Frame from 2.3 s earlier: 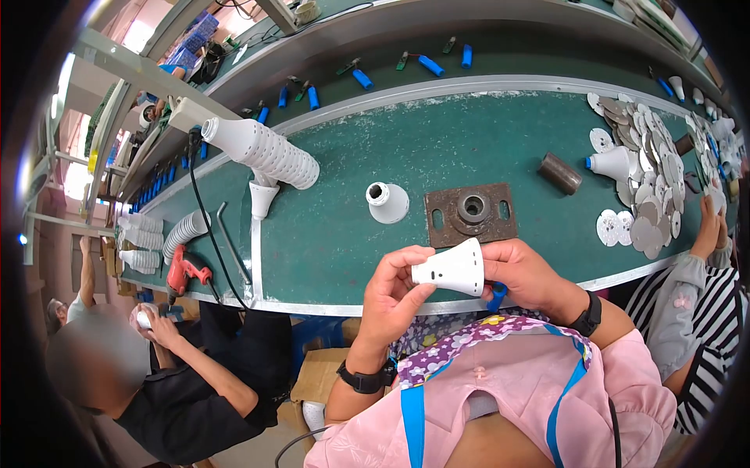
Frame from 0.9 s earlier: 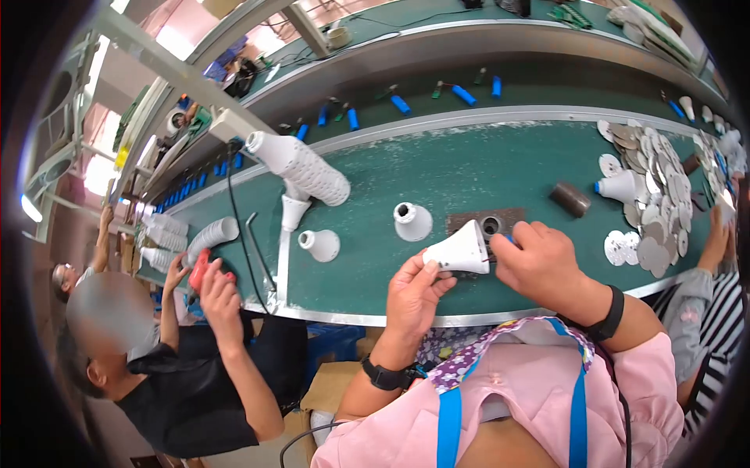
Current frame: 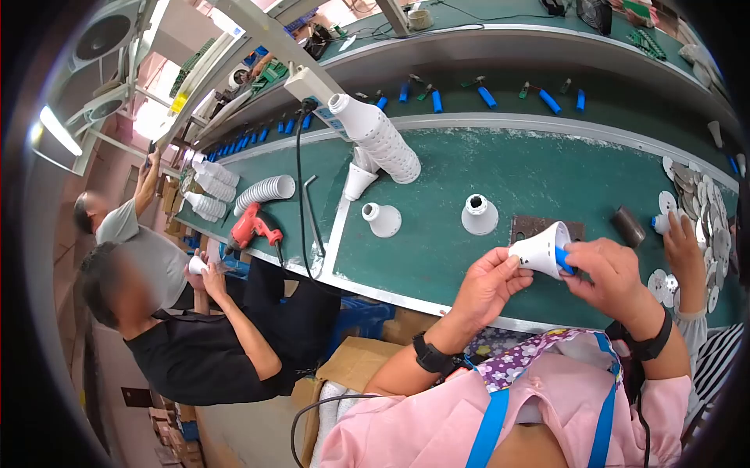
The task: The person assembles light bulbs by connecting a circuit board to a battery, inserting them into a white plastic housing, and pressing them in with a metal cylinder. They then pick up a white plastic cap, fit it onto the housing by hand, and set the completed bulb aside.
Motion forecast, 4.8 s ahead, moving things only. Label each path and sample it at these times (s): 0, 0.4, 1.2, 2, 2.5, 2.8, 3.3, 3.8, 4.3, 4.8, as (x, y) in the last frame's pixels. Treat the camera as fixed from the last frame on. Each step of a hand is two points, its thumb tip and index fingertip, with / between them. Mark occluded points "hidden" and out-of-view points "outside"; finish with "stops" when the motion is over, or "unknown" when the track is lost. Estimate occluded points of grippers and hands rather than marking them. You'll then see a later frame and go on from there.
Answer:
white plastic bulb housing: (541, 250) (545, 250) (550, 228) (565, 226) (565, 225) (561, 226) (560, 223) (562, 230) (566, 224) (602, 198)
dark metal cylinder: (627, 227) (627, 227) (627, 227) (622, 226) (615, 228) (590, 231) (579, 232) (582, 215) (613, 232) (621, 227)
blue battery with circuit board: (564, 259) (561, 255) (564, 232) (565, 229) (564, 228) (560, 229) (559, 233) (561, 230) (561, 228) (560, 236)
left hand: (510, 256)/(518, 253) (517, 254)/(522, 248) (558, 250)/(556, 227) (564, 230)/(561, 211) (563, 230)/(561, 211) (561, 229)/(559, 210) (550, 219)/(562, 209) (550, 223)/(561, 211) (531, 191)/(537, 189) (548, 130)/(543, 132)
right hand: (571, 272)/(574, 258) (562, 271)/(568, 252) (572, 237)/(573, 223) (622, 224)/(629, 194) (625, 224)/(622, 173) (595, 230)/(588, 186) (581, 244)/(568, 202) (583, 224)/(576, 185) (610, 242)/(617, 203) (590, 210)/(600, 178)

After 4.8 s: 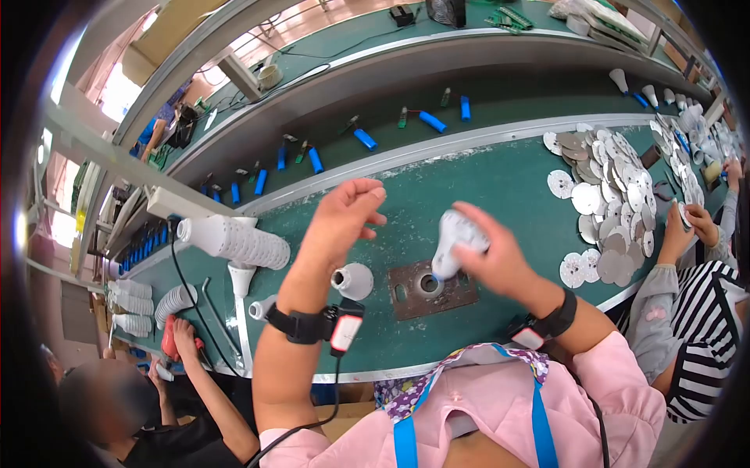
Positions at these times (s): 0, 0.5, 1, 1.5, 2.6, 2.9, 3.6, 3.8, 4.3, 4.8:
white plastic bulb housing: (457, 242) (571, 171) (447, 221) stops
white plastic bulb housing: (353, 281) (353, 281) (353, 281) (353, 281) (417, 328) (418, 328) (418, 328) (414, 321) (406, 303) (398, 296)
dark metal cylinder: (499, 242) (508, 229) stops
blue battery with circuit board: (437, 277) (538, 221) (523, 201) (509, 184) (509, 184) (509, 184) (509, 184) (509, 184) (509, 184) hidden
blue battery with circuit board: (465, 108) (465, 108) (500, 136) (471, 330) (457, 360) (455, 364) (459, 366) (449, 359) (425, 339) (398, 317)
left hand: (378, 189)/(380, 187) (466, 123)/(449, 124) (486, 146)/(486, 128) (423, 294)/(421, 285) (389, 352)/(382, 325) (392, 353)/(388, 328) (392, 350)/(387, 321) (381, 338)/(382, 318) (375, 324)/(380, 317) (361, 320)/(373, 310)
right hand: (451, 253)/(458, 209) (557, 193)/(577, 166) (545, 165)/(528, 169) (445, 294)/(430, 285) (417, 338)/(407, 339) (423, 337)/(410, 341) (426, 348)/(410, 337) (422, 346)/(407, 334) (444, 326)/(444, 315) (424, 328)/(411, 320)

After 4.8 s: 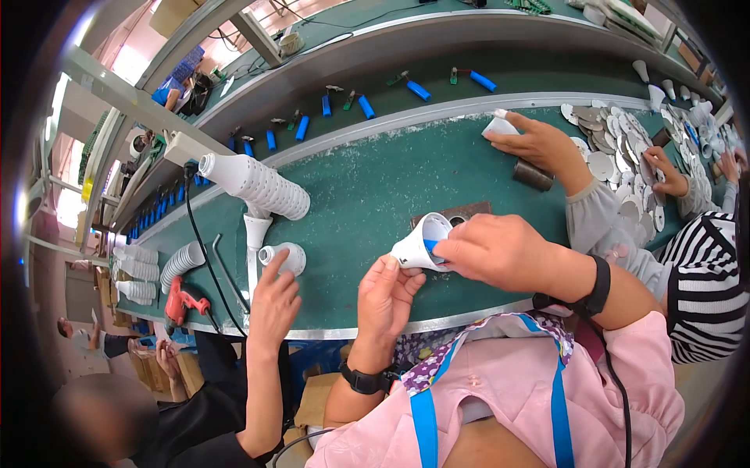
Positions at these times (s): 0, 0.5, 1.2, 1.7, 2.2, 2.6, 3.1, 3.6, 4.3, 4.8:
white plastic bulb housing: (422, 245) (444, 216) (446, 222) (446, 231) (447, 225) (459, 221) stops
dark metal cylinder: (532, 175) (532, 175) (532, 175) (532, 175) (532, 175) (532, 175) (527, 159) (480, 202) (469, 195) (467, 207)
blue battery with circuit board: (432, 247) (450, 224) (450, 228) (449, 234) (448, 237) (460, 225) stops
left hand: (389, 258)/(402, 250) (429, 234)/(429, 203) (457, 239)/(453, 213) (452, 236)/(446, 216) (451, 233)/(452, 199) (457, 218)/(452, 197) (456, 218)/(453, 198) (454, 217)/(449, 196) (441, 221)/(454, 199) (440, 220)/(454, 198)
right hand: (459, 261)/(448, 248) (466, 231)/(458, 216) (476, 225)/(464, 211) (474, 222)/(468, 213) (471, 226)/(467, 216) (482, 217)/(466, 190) (530, 172)/(527, 140) (490, 218)/(463, 181) (476, 219)/(451, 183) (485, 222)/(450, 191)

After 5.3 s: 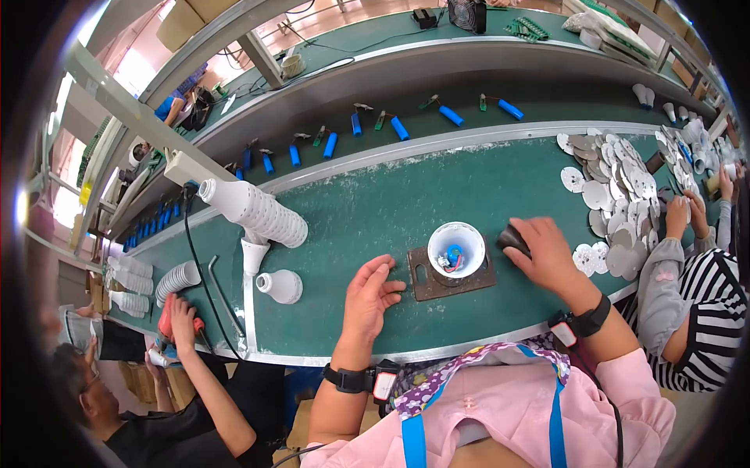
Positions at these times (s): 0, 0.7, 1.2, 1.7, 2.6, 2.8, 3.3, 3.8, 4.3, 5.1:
white plastic bulb housing: (456, 249) (536, 189) (545, 172) (545, 172) (545, 172) (545, 172) (545, 172) (545, 172) (545, 172) hidden
white plastic bulb housing: (280, 285) (280, 285) (280, 285) (280, 285) (281, 286) (318, 267) (300, 296) (426, 311) stops
blue battery with circuit board: (452, 256) (519, 211) (543, 199) (543, 199) (543, 199) (543, 199) (543, 199) (543, 199) hidden hidden
blue battery with circuit board: (511, 110) (511, 110) (508, 84) (453, 127) (352, 372) (354, 358) (434, 355) (456, 336) (463, 336) (467, 332)
left hand: (383, 266)/(388, 257) (385, 274)/(387, 268) (383, 277)/(384, 272) (401, 197)/(401, 185) (271, 275)/(244, 272) (294, 268)/(294, 263) (288, 309)/(284, 300) (409, 336)/(398, 311) (417, 336)/(404, 315) (419, 337)/(383, 320)
right hand: (512, 255)/(516, 218) (534, 172)/(543, 161) (510, 111)/(517, 102) (468, 194)/(466, 180) (418, 316)/(416, 313) (426, 309)/(423, 308) (436, 300)/(428, 300) (429, 305)/(418, 306) (439, 306)/(427, 312) (451, 303)/(435, 309)

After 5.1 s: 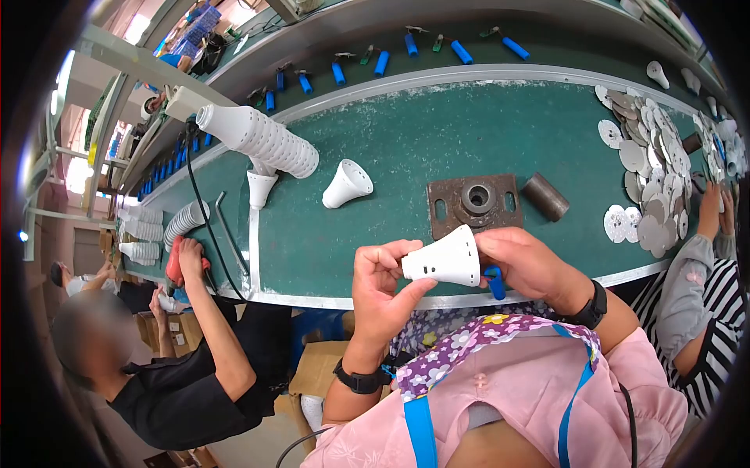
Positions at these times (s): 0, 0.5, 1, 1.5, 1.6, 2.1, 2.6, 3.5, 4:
white plastic bulb housing: (446, 259) (443, 250) (445, 241) (455, 221) (459, 220) (470, 212) (468, 182) (470, 187) (483, 188)
blue battery with circuit board: (496, 282) (495, 285) (492, 254) (488, 219) (497, 216) (494, 221) (484, 184) stops
left hand: (432, 282)/(393, 259) (423, 268)/(418, 251) (411, 246)/(422, 237) (419, 232)/(431, 224) (423, 237)/(436, 225) (438, 225)/(447, 216) (482, 206)/(472, 179) (469, 187)/(475, 170) (478, 188)/(478, 170)
right hand: (473, 245)/(453, 251) (461, 264)/(442, 248) (491, 249)/(491, 240) (501, 243)/(496, 229) (498, 233)/(501, 213) (493, 230)/(491, 209) (498, 185)/(491, 171) (491, 196)/(485, 184) (540, 199)/(542, 162)

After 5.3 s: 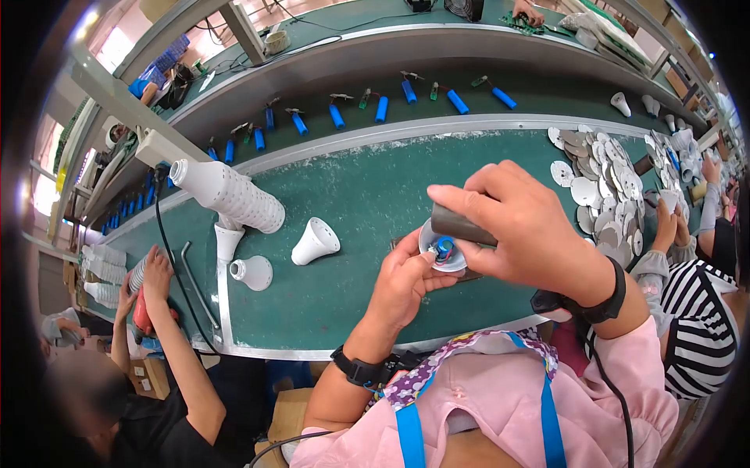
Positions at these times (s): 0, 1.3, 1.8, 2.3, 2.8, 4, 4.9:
white plastic bulb housing: (443, 247) (566, 168) (563, 157) (560, 145) (560, 145) hidden hidden
white plastic bulb housing: (315, 241) (315, 241) (315, 241) (315, 241) (315, 241) (355, 285) (423, 309)
dark metal cylinder: (464, 226) (504, 244) stops
blue battery with circuit board: (443, 248) (547, 189) (547, 181) (547, 174) hidden hidden hidden
blue battery with circuit board: (504, 97) (504, 97) (507, 85) (428, 227) (410, 302) (479, 306) (471, 333)
left hand: (431, 251)/(443, 226) (385, 257)/(382, 241) (387, 256)/(384, 243) (394, 218)/(396, 199) (400, 309)/(403, 300) (362, 310)/(338, 273) (414, 329)/(399, 301)
right hand: (465, 246)/(444, 204) (556, 170)/(575, 151) (505, 97)/(508, 94) (435, 239)/(428, 214) (429, 315)/(427, 306) (450, 271)/(439, 273) (435, 314)/(428, 319)

